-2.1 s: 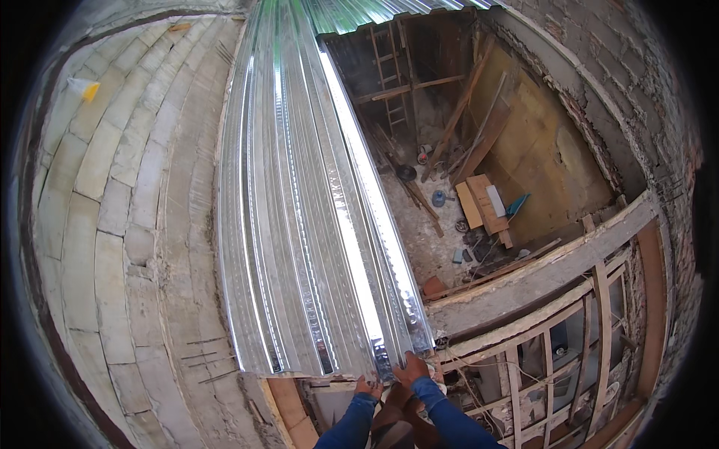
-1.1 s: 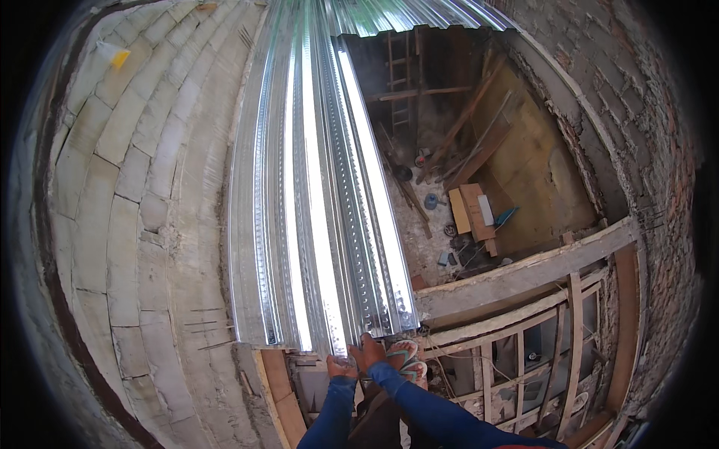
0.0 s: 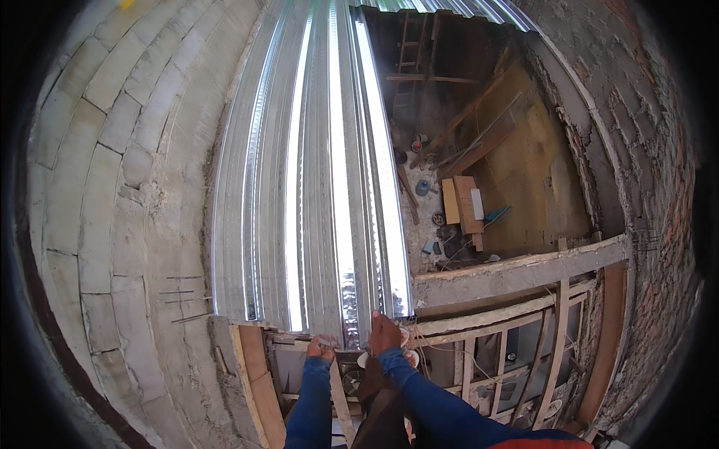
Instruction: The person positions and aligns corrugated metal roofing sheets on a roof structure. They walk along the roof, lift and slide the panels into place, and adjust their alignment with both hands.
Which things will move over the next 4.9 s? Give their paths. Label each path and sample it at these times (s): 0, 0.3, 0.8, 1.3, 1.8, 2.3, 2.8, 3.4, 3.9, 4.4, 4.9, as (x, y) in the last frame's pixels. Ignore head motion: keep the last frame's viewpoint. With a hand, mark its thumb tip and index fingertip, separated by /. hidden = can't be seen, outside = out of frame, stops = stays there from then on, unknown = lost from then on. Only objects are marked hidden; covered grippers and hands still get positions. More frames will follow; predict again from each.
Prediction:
wide corrugated metal sheet: (292, 168) (305, 212) (310, 199) (301, 224) (311, 231) (309, 227) (317, 217) (307, 175) (302, 169) (312, 195) (303, 193)
corrugated metal sheet: (379, 174) (386, 216) (371, 201) (369, 219) (366, 238) (364, 239) (361, 232) (375, 182) (379, 170) (391, 186) (393, 179)
left hand: (316, 334)/(322, 332) (328, 335)/(333, 336) (317, 342)/(323, 341) (310, 346)/(314, 345) (313, 343)/(318, 340) (312, 342)/(318, 338) (313, 340)/(320, 336) (318, 346)/(322, 343) (327, 343)/(334, 342) (336, 345)/(339, 343) (323, 349)/(323, 350)
right hand: (375, 313)/(375, 322) (418, 298)/(414, 305) (404, 303)/(415, 303) (407, 304)/(416, 311) (407, 306)/(418, 311) (406, 307)/(417, 312) (406, 305)/(417, 308) (400, 281)/(413, 274) (404, 268)/(413, 265) (404, 248)/(412, 255) (401, 247)/(412, 250)

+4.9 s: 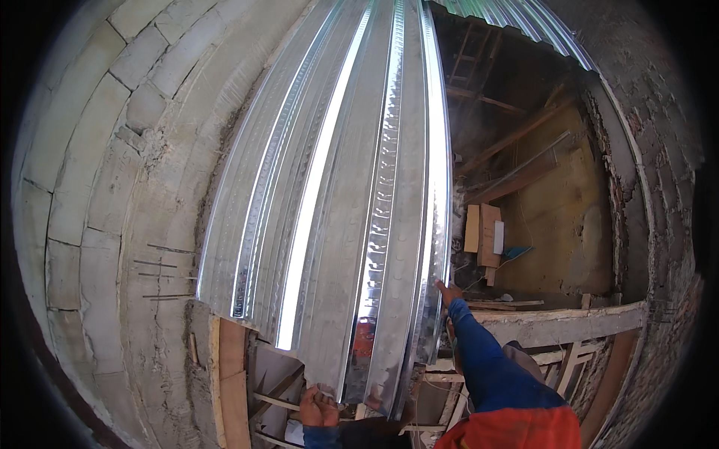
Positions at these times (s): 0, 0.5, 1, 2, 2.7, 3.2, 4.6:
wide corrugated metal sheet: (337, 185) (343, 195) (338, 183) (296, 171) (275, 190) (267, 200) (271, 220)
left hand: (316, 389)/(317, 388) (319, 387)/(326, 378) (315, 380)/(320, 375) (300, 372)/(304, 363) (280, 373)/(285, 367) (275, 374)/(279, 366) (285, 366)/(289, 364)
right hand: (437, 280)/(445, 284) (433, 279)/(439, 286) (435, 285)/(437, 288) (411, 263)/(410, 257) (408, 261)/(405, 256) (407, 260)/(404, 256) (402, 256)/(397, 256)

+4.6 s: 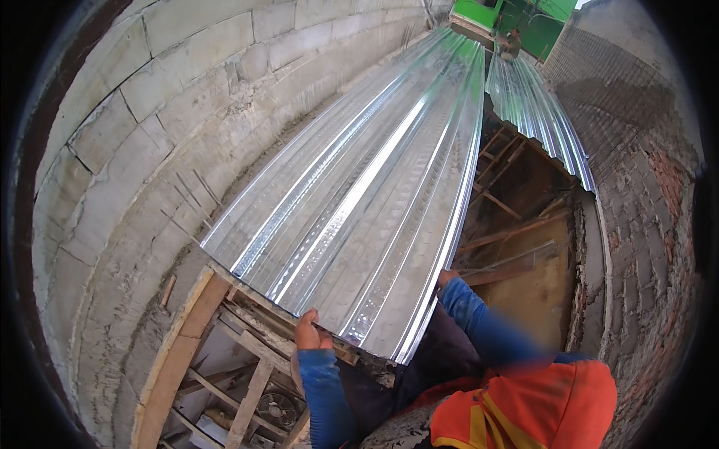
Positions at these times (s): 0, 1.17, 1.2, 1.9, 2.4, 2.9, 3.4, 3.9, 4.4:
wide corrugated metal sheet: (365, 191) (393, 189) (393, 188) (392, 195) (398, 192) (400, 198) (407, 191) (402, 196) (398, 193)
left hand: (311, 310)/(314, 311) (322, 327)/(323, 323) (323, 327)/(322, 323) (325, 339)/(327, 344) (373, 337)/(366, 332) (381, 336)/(364, 333) (375, 340)/(360, 337) (366, 343)/(356, 341) (373, 331)/(363, 334)
right hand: (430, 254)/(423, 255) (438, 242)/(423, 239) (437, 241)/(422, 238) (436, 233)/(421, 230) (438, 236)/(423, 232) (438, 237)/(424, 232) (439, 237)/(426, 229) (440, 240)/(427, 230) (439, 226)/(420, 219)

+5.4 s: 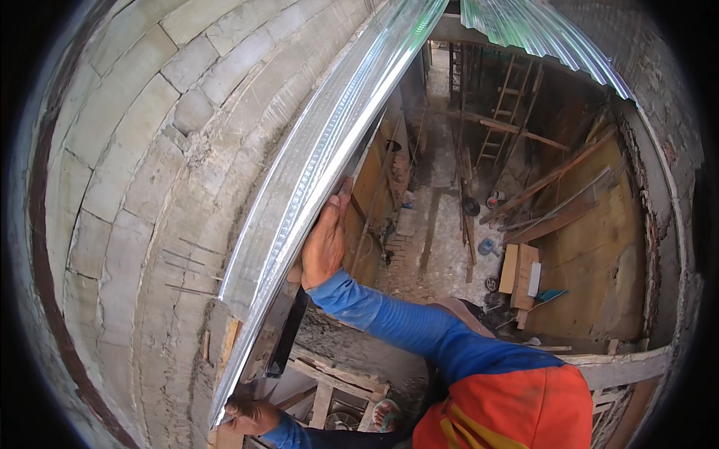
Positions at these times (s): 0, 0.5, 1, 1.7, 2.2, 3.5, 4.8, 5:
wide corrugated metal sheet: (309, 180) (285, 185) (296, 187) (350, 220) (348, 224) (364, 264) (367, 169) (382, 163)
left hand: (227, 401)/(228, 391) (205, 390)/(209, 382) (228, 397)/(218, 387) (334, 408)/(328, 405) (343, 416)/(350, 400) (381, 380)/(389, 381) (432, 349)/(405, 324) (429, 351)/(406, 324)
right hand: (339, 197)/(339, 183) (307, 195)/(326, 171) (337, 203)/(343, 180) (418, 235)/(393, 230) (442, 254)/(424, 249) (459, 273)/(477, 280) (461, 247)/(467, 219) (431, 270)/(435, 240)

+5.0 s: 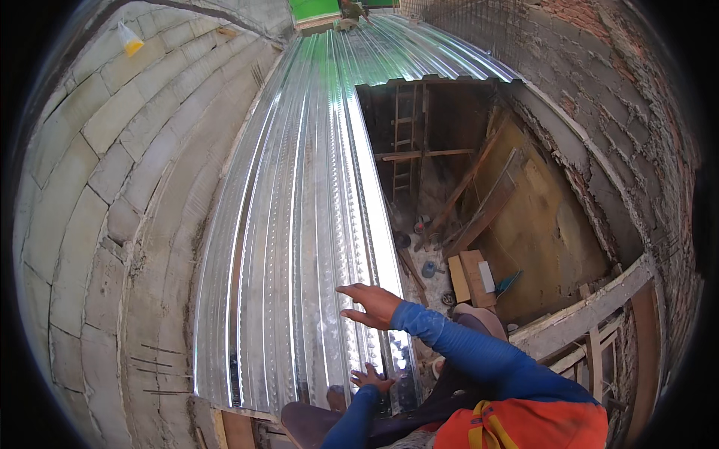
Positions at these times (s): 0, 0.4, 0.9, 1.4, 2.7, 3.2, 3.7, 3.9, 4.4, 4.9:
wide corrugated metal sheet: (290, 236) (303, 231) (310, 228) (310, 224) hidden (309, 226) (305, 226) stops
right hand: (347, 312)/(342, 287) (327, 304)/(323, 289) (337, 295)/(333, 281) (342, 290)/(339, 278) (343, 297)/(345, 288) stops

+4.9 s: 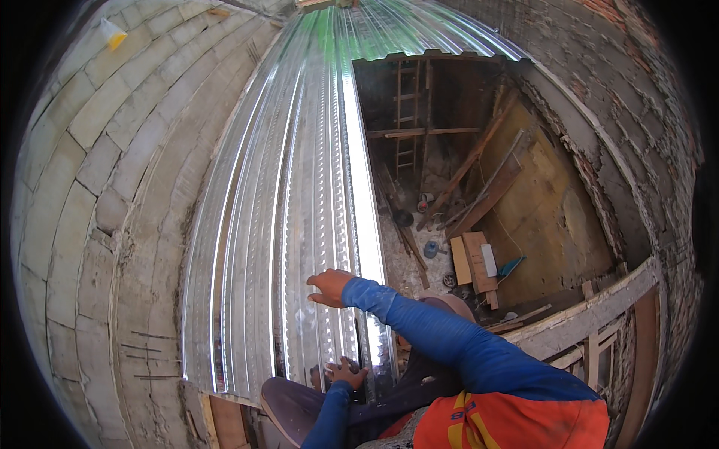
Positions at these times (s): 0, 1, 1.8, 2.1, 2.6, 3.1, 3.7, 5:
wide corrugated metal sheet: (281, 215) (280, 215) (280, 215) (281, 214) (282, 213) (278, 206) (250, 173) (250, 173)
right hand: (313, 297)/(315, 285) (316, 299)/(316, 285) (316, 299)/(318, 288) (316, 299)/(316, 285) (316, 301)/(318, 288) (328, 313)/(331, 300) (442, 367)/(442, 368) (504, 394)/(507, 390)

